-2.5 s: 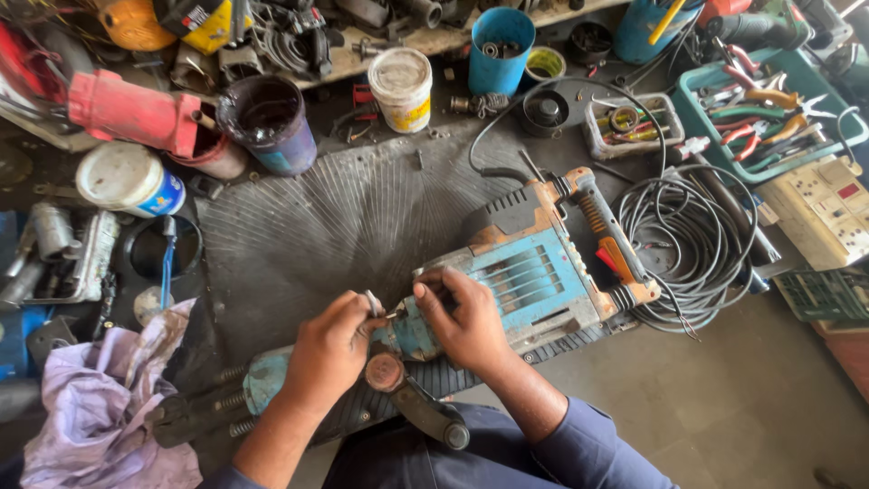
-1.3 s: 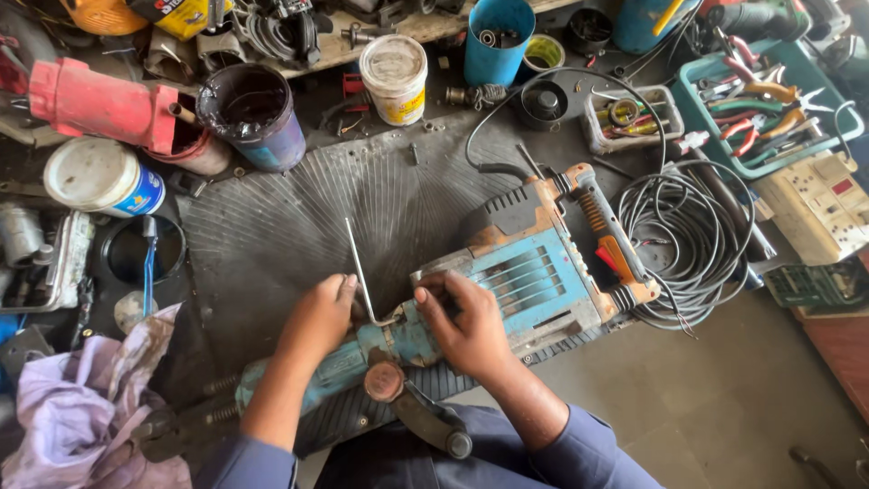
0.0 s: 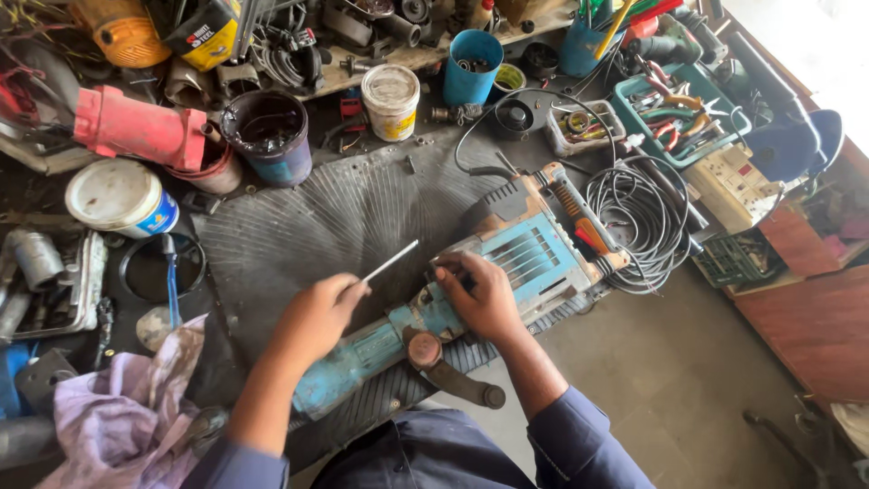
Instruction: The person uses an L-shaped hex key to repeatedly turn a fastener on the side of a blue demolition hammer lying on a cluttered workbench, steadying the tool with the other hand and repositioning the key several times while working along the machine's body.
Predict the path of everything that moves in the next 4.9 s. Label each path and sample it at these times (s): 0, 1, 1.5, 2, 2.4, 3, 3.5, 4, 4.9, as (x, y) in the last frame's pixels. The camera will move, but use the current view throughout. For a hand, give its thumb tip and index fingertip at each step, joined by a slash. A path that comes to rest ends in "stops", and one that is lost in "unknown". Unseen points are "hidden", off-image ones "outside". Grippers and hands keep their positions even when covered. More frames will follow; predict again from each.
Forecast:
L-shaped steel hex key: (377, 270) (363, 337) (389, 369) (387, 377) (357, 343) (388, 323) (349, 339) stops
left hand: (361, 286)/(360, 292) (355, 342)/(352, 332) (371, 416)/(354, 393) (380, 406)/(367, 392) (336, 372)/(330, 357) (369, 337)/(366, 331) (328, 355)/(314, 340) (313, 354)/(299, 359) (304, 348)/(308, 350)
right hand: (438, 275)/(440, 260) (372, 347)/(361, 318) (379, 335)/(382, 329) (382, 323)/(379, 313) (435, 299)/(433, 281) (432, 309)/(428, 295) (397, 327)/(393, 317) stops

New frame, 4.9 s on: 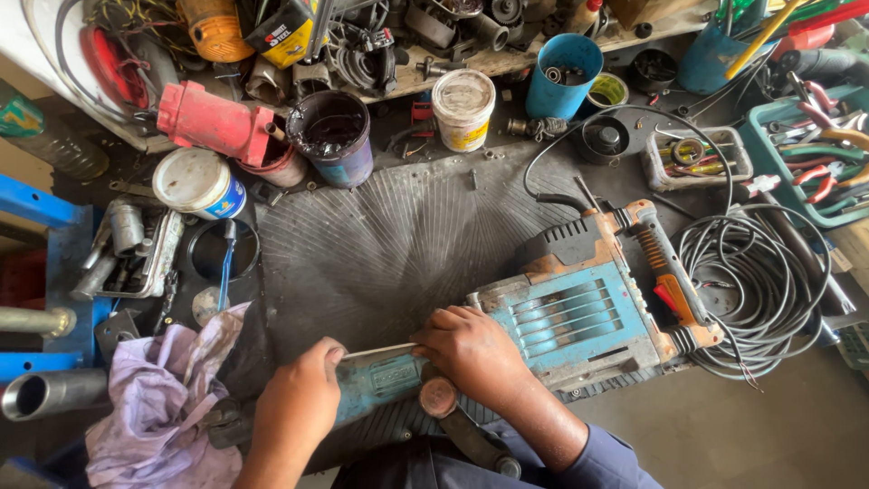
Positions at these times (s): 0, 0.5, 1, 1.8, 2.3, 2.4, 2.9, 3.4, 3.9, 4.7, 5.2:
L-shaped steel hex key: (373, 352) (374, 354) (386, 357) (422, 368) (440, 386) (432, 366) (425, 312) (433, 322) (425, 325) (414, 303) (380, 279)
blue demolition hammer: (497, 334) (500, 331) (500, 330) (505, 330) (505, 330) (505, 331) (504, 331) (506, 331) (504, 330) (513, 325) (511, 325)
left hand: (332, 354)/(337, 354) (354, 373)/(343, 347) (352, 373)/(350, 364) (415, 353)/(430, 337) (420, 362)/(432, 344) (415, 354)/(429, 340) (420, 341)/(427, 329) (418, 340)/(428, 328) (431, 344)/(431, 331) (419, 264)/(401, 276) (402, 311)/(395, 296)
right hand: (419, 356)/(422, 345) (422, 354)/(423, 343) (425, 354)/(417, 320) (468, 298)/(466, 284) (465, 300)/(464, 285) (466, 300)/(464, 286) (464, 300)/(462, 287) (459, 302)/(459, 289) (455, 306)/(455, 293) (490, 314)/(494, 307) (488, 314)/(492, 307)

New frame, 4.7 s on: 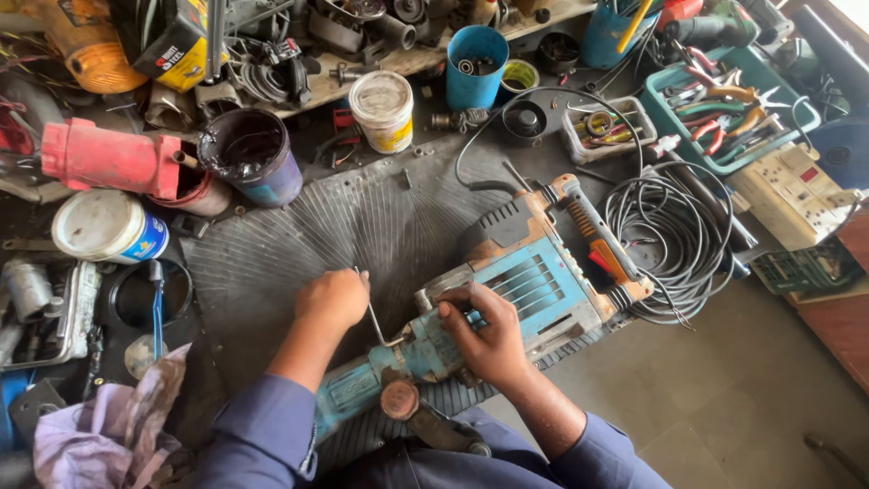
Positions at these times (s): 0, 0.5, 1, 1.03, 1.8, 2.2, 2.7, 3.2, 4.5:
L-shaped steel hex key: (371, 311) (328, 294) (390, 384) (389, 386) (391, 363) (379, 339) (364, 308) (349, 296) (325, 341)
blue demolition hammer: (464, 314) (462, 314) (461, 313) (461, 312) (462, 313) (461, 314) (461, 312) (460, 314) (434, 339)
left hand: (368, 272)/(353, 286) (356, 321)/(346, 307) (378, 368)/(388, 350) (378, 369)/(389, 351) (376, 365)/(389, 346) (385, 346)/(379, 331) (363, 306)/(352, 325) (354, 311)/(353, 300) (330, 333)/(322, 327)
right hand: (441, 308)/(444, 300) (439, 308)/(442, 300) (437, 310)/(440, 302) (437, 311)/(440, 302) (434, 311)/(436, 301) (432, 315)/(434, 303) (435, 310)/(439, 301) (437, 311)/(440, 302) (347, 380)/(337, 361)

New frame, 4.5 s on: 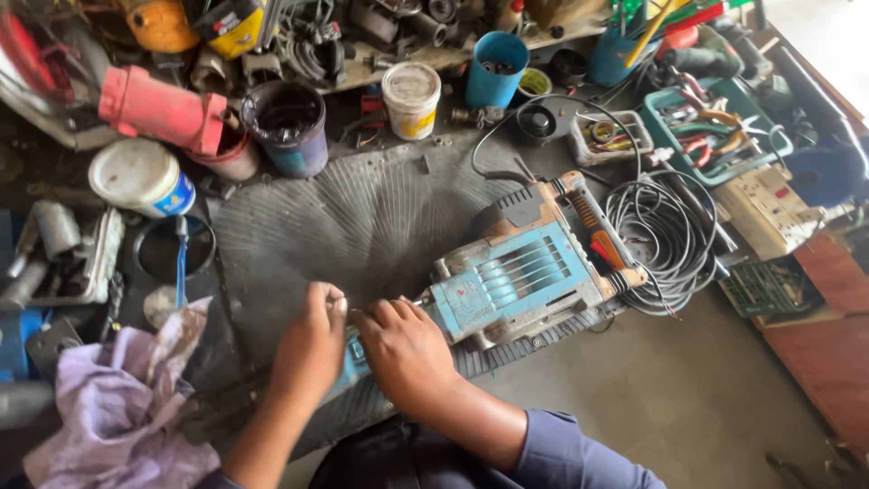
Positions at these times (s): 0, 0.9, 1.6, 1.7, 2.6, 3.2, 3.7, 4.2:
L-shaped steel hex key: (339, 307) (399, 302) (403, 304) (332, 328) (332, 333) (379, 312) (365, 283) (419, 350)
blue demolition hammer: (449, 306) (458, 299) (454, 298) (452, 297) (454, 298) (469, 291) (483, 282) (477, 287)
left hand: (346, 300)/(337, 295) (317, 319)/(310, 364) (314, 333)/(308, 329) (314, 320)/(308, 324) (313, 319)/(306, 327) (371, 351)/(368, 341) (399, 305)/(401, 292) (396, 335)/(411, 319)
right hand: (365, 338)/(357, 320) (339, 346)/(332, 337) (346, 345)/(346, 337) (345, 341)/(345, 334) (356, 341)/(352, 338) (390, 338)/(375, 328) (461, 288)/(455, 273) (464, 299)/(468, 281)

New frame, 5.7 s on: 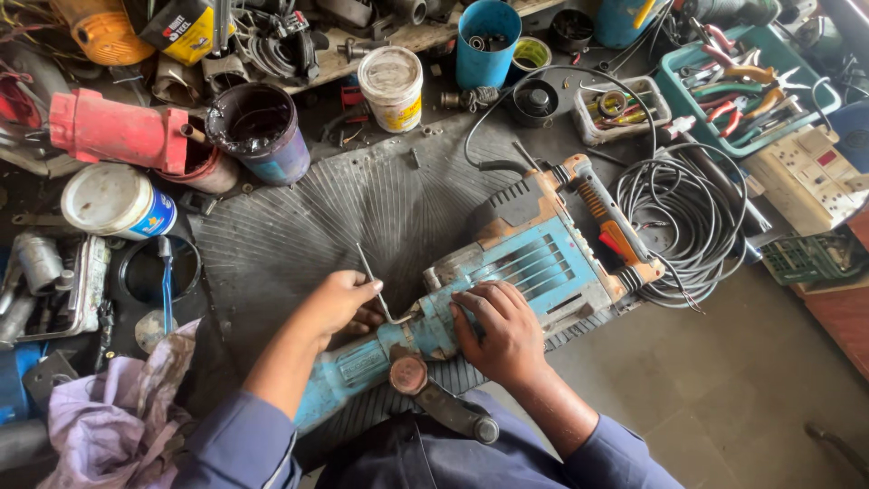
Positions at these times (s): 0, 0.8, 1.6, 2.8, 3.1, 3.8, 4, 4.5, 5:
L-shaped steel hex key: (375, 287) (353, 281) (410, 377) (364, 275) (345, 297) (418, 369) (403, 333) (368, 265) (390, 334)
left hand: (381, 285)/(383, 295) (369, 311)/(364, 296) (395, 356)/(403, 343) (378, 262)/(379, 293) (373, 317)/(369, 307) (396, 347)/(404, 336) (396, 331)/(399, 321) (382, 284)/(375, 288) (395, 333)/(386, 319)

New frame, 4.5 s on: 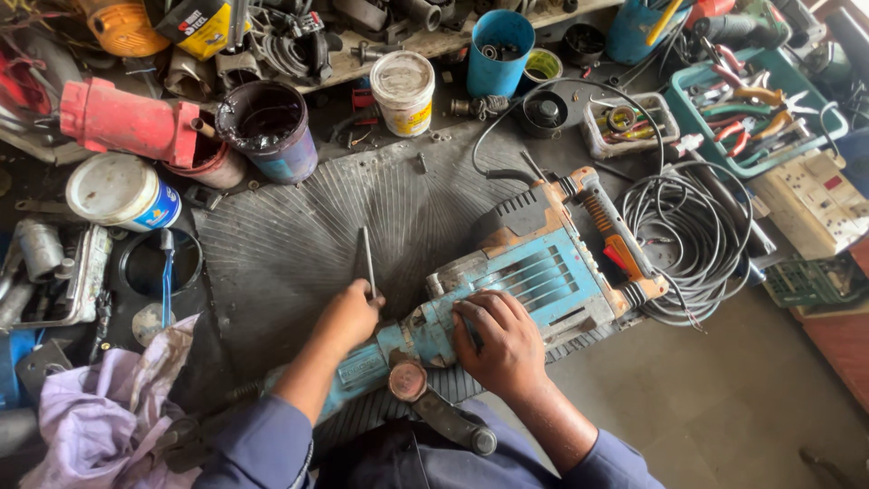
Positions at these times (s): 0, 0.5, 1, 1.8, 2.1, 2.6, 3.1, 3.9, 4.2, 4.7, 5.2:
L-shaped steel hex key: (369, 268) (390, 339) (410, 368) (419, 390) (417, 337) (417, 359) (378, 273) (365, 264) (344, 308) (394, 375) (401, 376)
left hand: (383, 287)/(376, 291) (395, 337)/(386, 323) (395, 347)/(401, 332) (393, 352)/(401, 341) (392, 333)/(402, 318) (395, 336)/(402, 330) (405, 271)/(404, 286) (365, 296)/(370, 280) (385, 321)/(381, 314) (391, 352)/(388, 334) (398, 351)/(390, 337)

